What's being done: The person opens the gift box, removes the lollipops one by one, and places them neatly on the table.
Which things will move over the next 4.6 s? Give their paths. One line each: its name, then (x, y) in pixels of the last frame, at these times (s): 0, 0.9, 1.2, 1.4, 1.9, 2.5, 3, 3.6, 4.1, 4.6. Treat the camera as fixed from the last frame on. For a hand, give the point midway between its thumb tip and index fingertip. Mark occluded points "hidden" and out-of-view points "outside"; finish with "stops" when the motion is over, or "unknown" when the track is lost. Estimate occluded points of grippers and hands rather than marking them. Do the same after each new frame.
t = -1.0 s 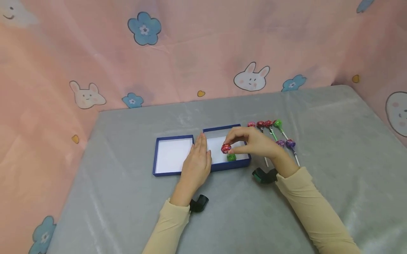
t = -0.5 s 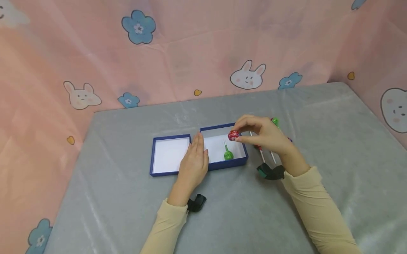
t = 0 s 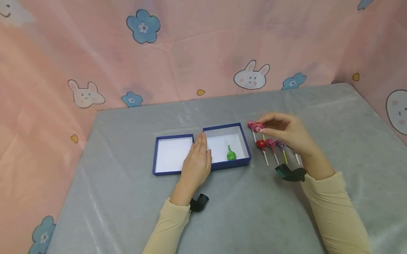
red lollipop with green stick: (258, 128) (299, 129) (302, 135) (303, 139) (300, 140) stops
right hand: (263, 127) (305, 126) (308, 131) (309, 135) (307, 139) (304, 141) (306, 140) (305, 135) (274, 135) (242, 145)

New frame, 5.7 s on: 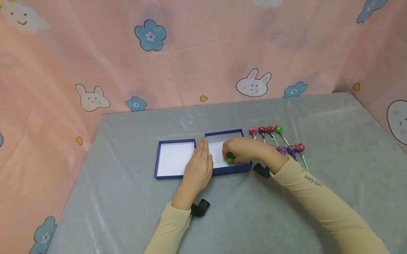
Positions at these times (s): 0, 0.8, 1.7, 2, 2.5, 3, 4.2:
green and red lollipop with white stick: (230, 159) (230, 151) (232, 143) (241, 134) (262, 121) (285, 117) (292, 128)
right hand: (236, 161) (234, 154) (238, 146) (247, 136) (268, 123) (290, 117) (296, 125)

